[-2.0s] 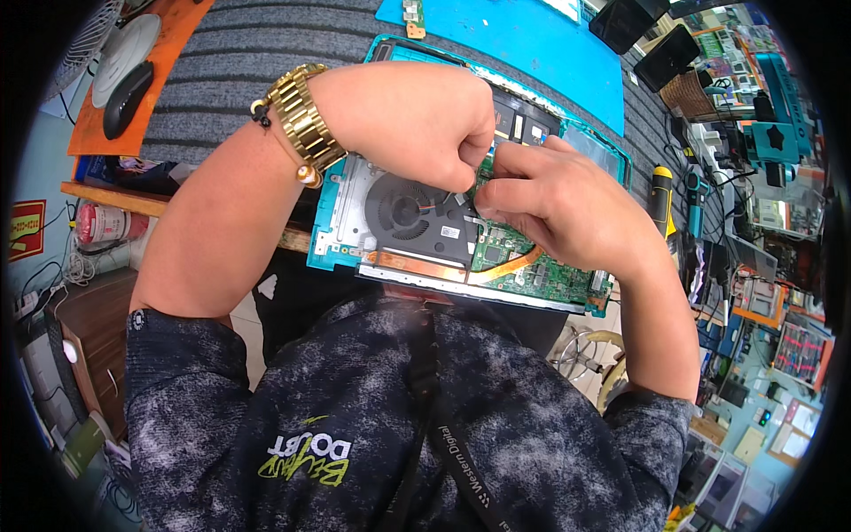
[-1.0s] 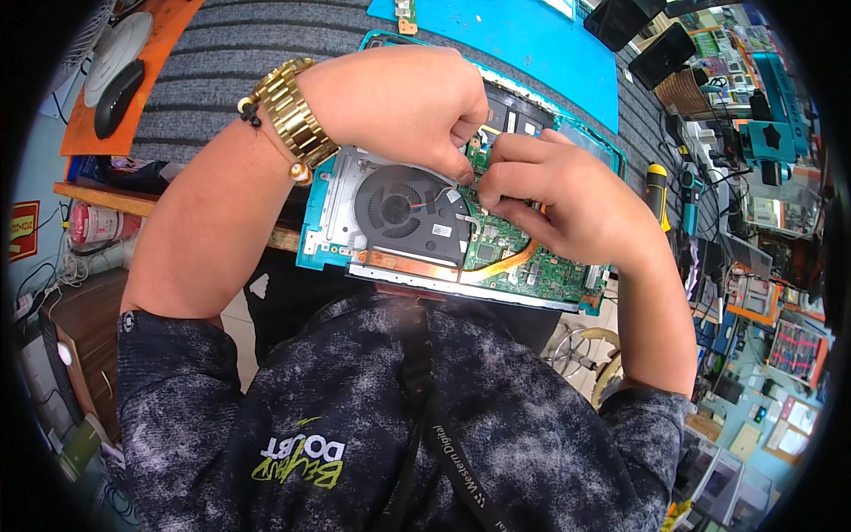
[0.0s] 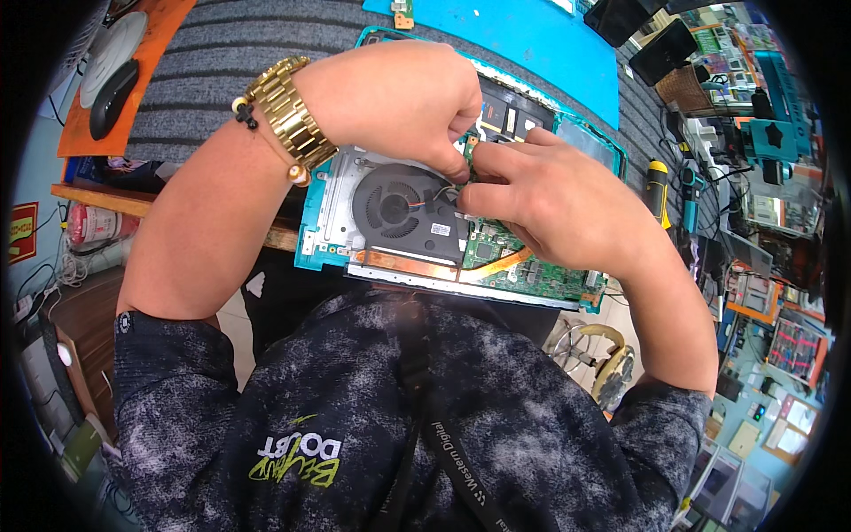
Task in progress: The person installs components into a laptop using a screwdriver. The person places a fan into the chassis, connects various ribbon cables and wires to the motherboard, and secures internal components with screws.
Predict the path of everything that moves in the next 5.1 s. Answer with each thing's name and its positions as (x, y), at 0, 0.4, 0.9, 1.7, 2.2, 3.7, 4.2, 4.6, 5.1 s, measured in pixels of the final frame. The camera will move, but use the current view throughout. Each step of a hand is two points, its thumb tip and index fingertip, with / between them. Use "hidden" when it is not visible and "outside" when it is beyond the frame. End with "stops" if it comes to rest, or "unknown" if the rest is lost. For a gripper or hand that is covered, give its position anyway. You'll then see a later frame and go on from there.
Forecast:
yellow and black electric screwdriver: (656, 190) (656, 190) (656, 190) (649, 201) (692, 228) (743, 215) (737, 205) (735, 215) (718, 295)
left hand: (445, 165)/(419, 133) (445, 168)/(418, 133) (453, 166)/(423, 133) (446, 14)/(407, 18) outside (560, 101)/(546, 106) (570, 105)/(555, 114) (560, 101)/(543, 117) (449, 198)/(499, 126)
right hand: (507, 210)/(476, 206) (515, 215)/(486, 207) (510, 214)/(494, 208) (636, 216)/(654, 210) (698, 222)/(674, 207) (774, 214)/(754, 180) (773, 194)/(752, 175) (776, 204)/(757, 183) (625, 235)/(692, 205)

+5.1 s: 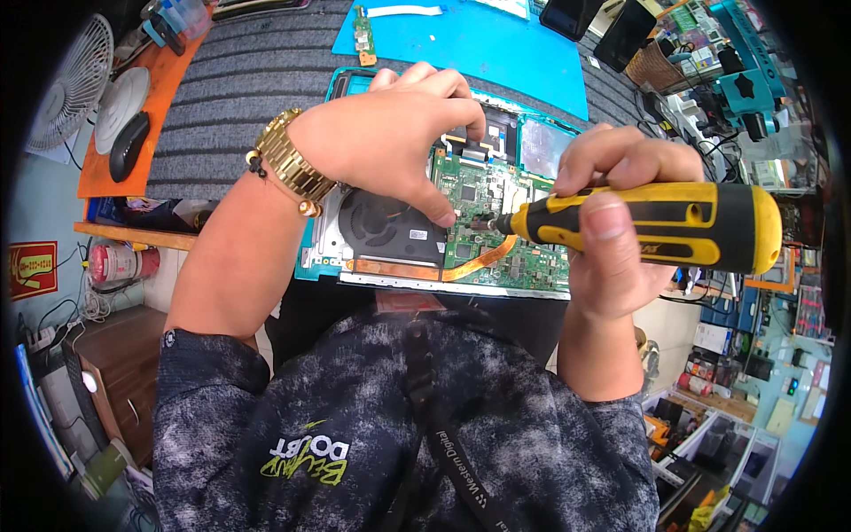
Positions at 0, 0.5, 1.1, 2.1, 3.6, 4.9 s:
yellow and black electric screwdriver: (638, 225) (606, 230) (601, 232) (594, 242) (714, 280) (724, 221)
left hand: (431, 209)/(466, 137) (435, 210)/(467, 136) (434, 211)/(466, 138) (430, 206)/(466, 137) outside (561, 129)/(546, 144)
right hand: (562, 203)/(630, 161) (496, 218)/(570, 181) (487, 226)/(563, 179) (452, 249)/(515, 198) (717, 274)/(719, 241) (780, 243)/(759, 194)

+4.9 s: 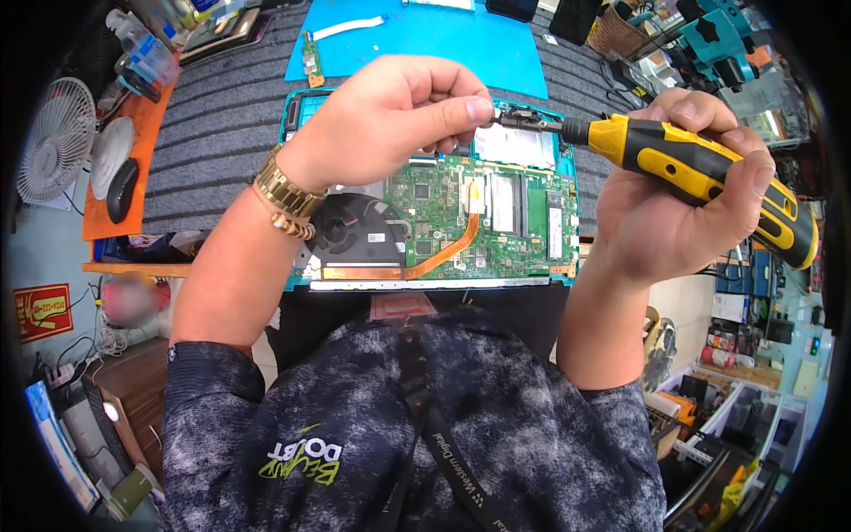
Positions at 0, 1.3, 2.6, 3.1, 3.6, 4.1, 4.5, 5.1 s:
yellow and black electric screwdriver: (691, 170) (629, 299) (619, 309) (737, 272) (748, 280) (748, 272) (727, 240) (691, 228)
left hand: (491, 109)/(486, 128) (412, 68)/(402, 54) outside (492, 78)/(468, 83) (561, 179)/(556, 177) (569, 158)/(559, 170) (458, 46)/(454, 46) (425, 33)/(418, 34)
right hand: (764, 183)/(727, 131) (560, 314)/(616, 262) (525, 309)/(574, 274) (783, 314)/(772, 241) (797, 360)/(805, 266) (803, 358)/(813, 263) (735, 216)/(737, 199) (666, 198)/(684, 198)

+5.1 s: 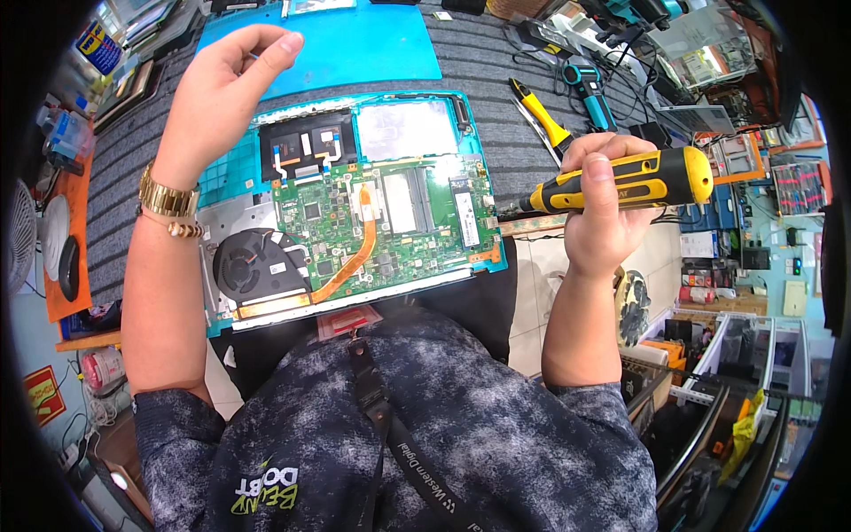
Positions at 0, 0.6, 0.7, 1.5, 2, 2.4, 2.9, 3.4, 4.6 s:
yellow and black electric screwdriver: (621, 184) (607, 187) (608, 187) (597, 190) (647, 188) (662, 169) (625, 122) (621, 108) (609, 91)
left hand: (290, 47)/(292, 48) (269, 34)/(265, 37) (257, 25)/(256, 26) (268, 14)/(267, 12) (258, 20)/(251, 20) (285, 33)/(275, 36) (365, 119)/(367, 83) (359, 108)/(360, 85) (366, 124)/(374, 94)
right hand: (583, 156)/(607, 152) (551, 165)/(589, 153) (552, 168)/(591, 155) (550, 174)/(583, 162) (646, 163)/(650, 149) (696, 148)/(675, 124) (714, 105)/(651, 55) (715, 105)/(641, 43) (696, 69)/(621, 34)

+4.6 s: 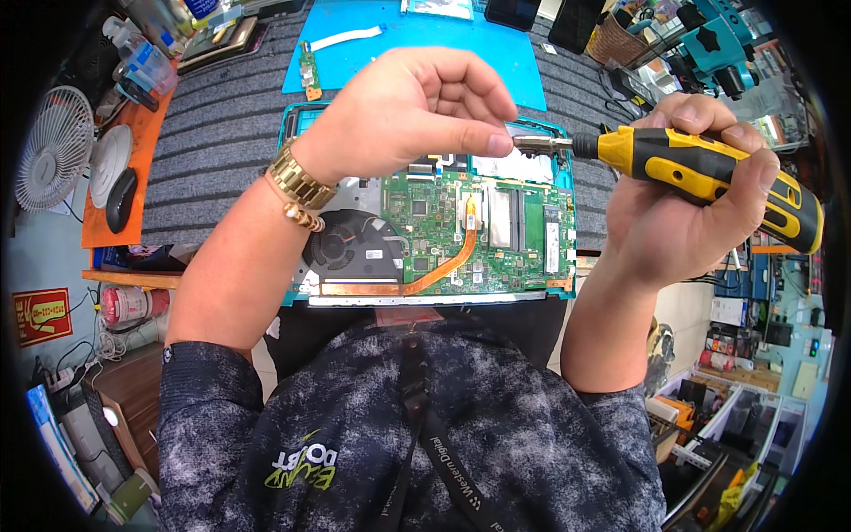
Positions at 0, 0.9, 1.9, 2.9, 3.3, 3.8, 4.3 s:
yellow and black electric screwdriver: (705, 173) (639, 141) (631, 133) (593, 59) (579, 74) (569, 74) (568, 74)
left hand: (504, 144)/(507, 116) (428, 77)/(412, 67) (423, 75)/(408, 62) (393, 187)/(387, 126) (400, 194)/(390, 131) (395, 196)/(390, 134) (402, 193)/(385, 137)
right hand: (767, 172)/(722, 129) (593, 112)/(611, 114) (573, 110)/(595, 104) (584, 24)/(577, 42) (568, 42)/(561, 64) (556, 42)/(548, 64) (557, 40)/(550, 71)

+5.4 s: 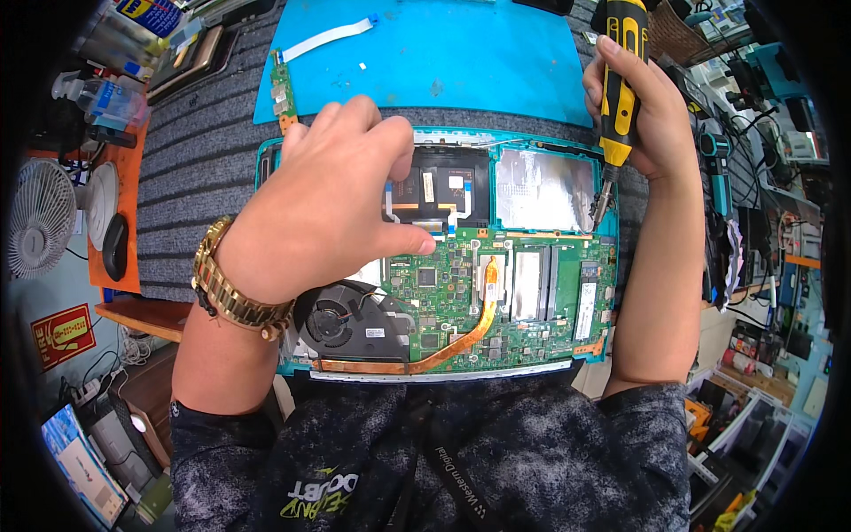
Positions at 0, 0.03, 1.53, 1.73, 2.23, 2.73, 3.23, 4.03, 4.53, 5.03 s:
yellow and black electric screwdriver: (620, 82) (620, 83) (633, 94) (635, 92) (632, 85) (627, 86) stops
left hand: (412, 241)/(388, 174) (412, 240)/(387, 175) (398, 248)/(393, 188) (401, 251)/(391, 189) (365, 210)/(333, 178) (377, 239)/(341, 203) (368, 239)/(339, 212) (409, 240)/(347, 216) (416, 239)/(349, 216) (406, 240)/(360, 218)
right hand: (601, 45)/(592, 67) (602, 46)/(592, 67) (631, 42)/(610, 67) (631, 43)/(610, 65) (622, 42)/(607, 63) (616, 44)/(603, 65) (613, 45)/(602, 69) (609, 45)/(599, 71) stops

